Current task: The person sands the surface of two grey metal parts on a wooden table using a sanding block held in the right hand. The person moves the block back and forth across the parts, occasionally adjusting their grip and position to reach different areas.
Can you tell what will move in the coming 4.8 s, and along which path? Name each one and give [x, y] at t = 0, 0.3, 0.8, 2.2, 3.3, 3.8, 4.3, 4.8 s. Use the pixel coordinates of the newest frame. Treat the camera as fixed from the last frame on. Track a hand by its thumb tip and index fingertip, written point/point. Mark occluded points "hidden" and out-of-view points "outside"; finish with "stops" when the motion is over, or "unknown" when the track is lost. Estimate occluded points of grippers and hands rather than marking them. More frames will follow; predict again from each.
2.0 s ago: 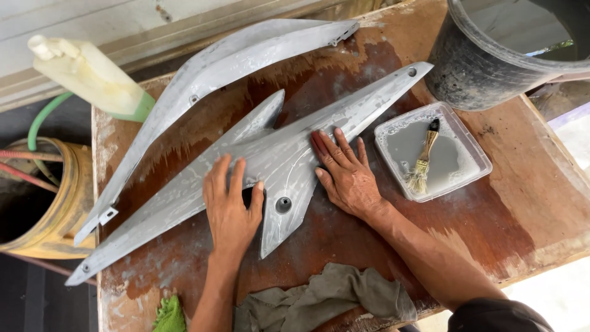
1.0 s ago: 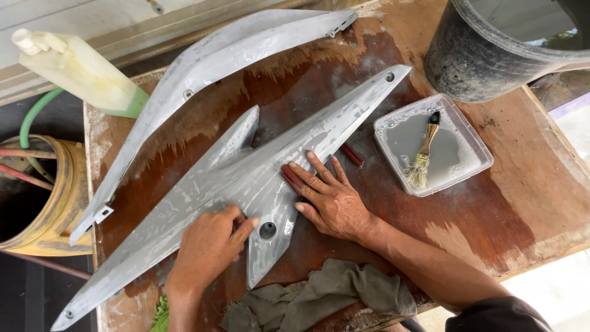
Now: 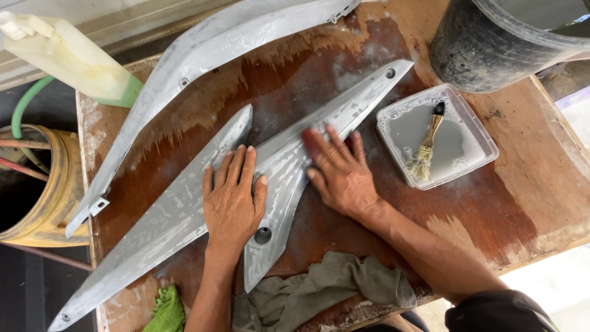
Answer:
dark red sanding block: [312, 142] [290, 169] [326, 134] [311, 144] [289, 171] [300, 150] [334, 122] [329, 127]
right hand: [308, 172]/[305, 140] [295, 196]/[285, 167] [314, 165]/[319, 131] [307, 175]/[304, 142] [290, 198]/[282, 170] [298, 179]/[293, 149] [326, 151]/[328, 119] [319, 158]/[324, 124]

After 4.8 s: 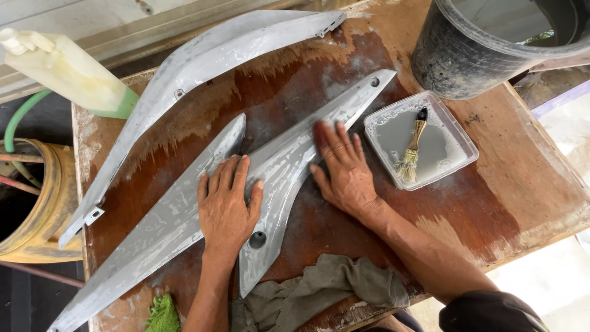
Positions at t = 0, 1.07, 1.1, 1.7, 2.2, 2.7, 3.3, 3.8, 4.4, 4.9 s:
dark red sanding block: [321, 135] [347, 114] [343, 117] [361, 102] [363, 104] [365, 100] [359, 109] [336, 129] [337, 128] [360, 101]
right hand: [312, 165]/[315, 131] [332, 142]/[343, 116] [330, 144]/[342, 118] [345, 126]/[359, 106] [346, 127]/[360, 112] [348, 121]/[364, 106] [341, 134]/[358, 119] [320, 161]/[338, 135] [323, 159]/[338, 135] [343, 128]/[360, 105]

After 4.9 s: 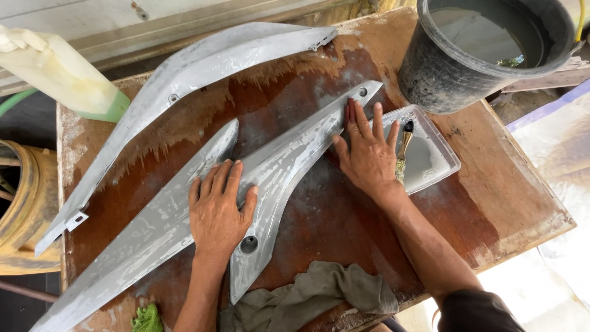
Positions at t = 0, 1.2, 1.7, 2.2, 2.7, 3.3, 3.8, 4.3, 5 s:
large grey forked fairing panel: [214, 199] [214, 198] [213, 196] [208, 196] [206, 195] [203, 198] stops
dark red sanding block: [350, 112] [294, 164] [296, 158] [303, 148] [297, 150] [266, 208] [270, 203] [280, 171] [278, 163]
left hand: [254, 186]/[238, 162] [253, 185]/[237, 161] [252, 184]/[237, 161] [241, 181]/[235, 160] [242, 180]/[234, 159] [233, 179]/[226, 159] stops
right hand: [335, 136]/[350, 116] [292, 199]/[290, 163] [292, 190]/[291, 157] [299, 176]/[297, 145] [296, 178]/[292, 149] [279, 240]/[262, 209] [279, 228]/[264, 203] [284, 197]/[271, 170] [279, 190]/[271, 160]

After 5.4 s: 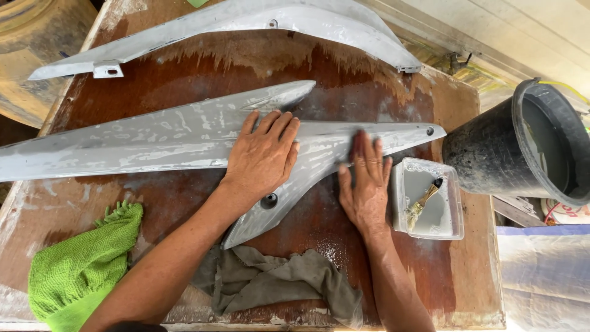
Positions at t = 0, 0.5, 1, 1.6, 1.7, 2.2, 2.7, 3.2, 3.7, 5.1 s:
large grey forked fairing panel: [250, 138] [254, 138] [258, 139] [262, 140] [262, 140] [265, 140] [265, 141] [266, 140] [267, 140] [274, 146]
dark red sanding block: [357, 145] [347, 144] [359, 139] [423, 135] [421, 135] [421, 139] [421, 143] [433, 141] [444, 137] [459, 162]
left hand: [296, 143]/[297, 119] [297, 142]/[296, 119] [301, 146]/[299, 118] [303, 146]/[302, 119] [304, 146]/[302, 119] [304, 146]/[302, 119] [305, 147]/[302, 120] [306, 149]/[304, 121] [307, 149]/[302, 122] [324, 158]/[325, 123]
right hand: [342, 165]/[354, 138] [330, 170]/[342, 141] [345, 162]/[355, 137] [402, 151]/[420, 134] [400, 149]/[418, 133] [400, 153]/[412, 142] [401, 154]/[411, 149] [416, 149]/[423, 146] [425, 147]/[438, 141] [443, 179]/[455, 166]

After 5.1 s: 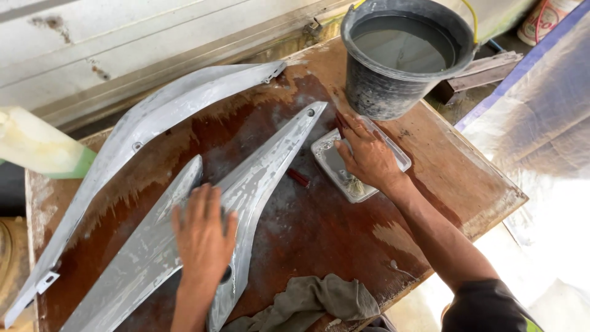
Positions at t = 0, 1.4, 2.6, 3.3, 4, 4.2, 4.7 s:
dark red sanding block: [340, 123] [312, 122] [309, 117] [304, 126] [305, 125] [327, 103] [324, 121]
left hand: [235, 211]/[213, 187] [304, 146]/[288, 121] [309, 147]/[290, 125] [308, 148]/[289, 126] [307, 149]/[286, 121] [308, 148]/[297, 122] [308, 147]/[299, 125]
right hand: [339, 145]/[342, 126] [317, 143]/[315, 128] [313, 131]/[311, 124] [311, 136]/[308, 132] [308, 136]/[303, 128] [327, 118]/[323, 104] [325, 135]/[325, 131]

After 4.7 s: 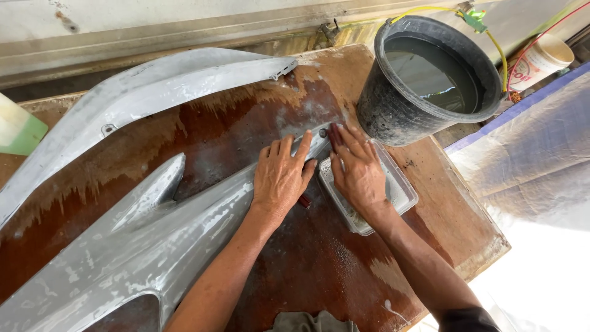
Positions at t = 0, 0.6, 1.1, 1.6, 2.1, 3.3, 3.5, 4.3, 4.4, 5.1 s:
dark red sanding block: [335, 136] [326, 141] [348, 122] [343, 121] [322, 125] [321, 138] [323, 137] [311, 140] [313, 138] [312, 135]
left hand: [311, 162]/[306, 136] [312, 161]/[306, 135] [312, 162]/[305, 138] [312, 162]/[306, 137] [313, 162]/[300, 134] [295, 156]/[294, 126] [288, 151]/[288, 125] [275, 174]/[263, 150] stops
right hand: [334, 152]/[334, 147] [326, 160]/[326, 154] [344, 140]/[346, 131] [349, 127]/[344, 129] [327, 135]/[321, 137] [318, 153]/[320, 142] [319, 150]/[320, 142] [311, 155]/[312, 151] [316, 151]/[313, 145] [312, 153]/[314, 154]

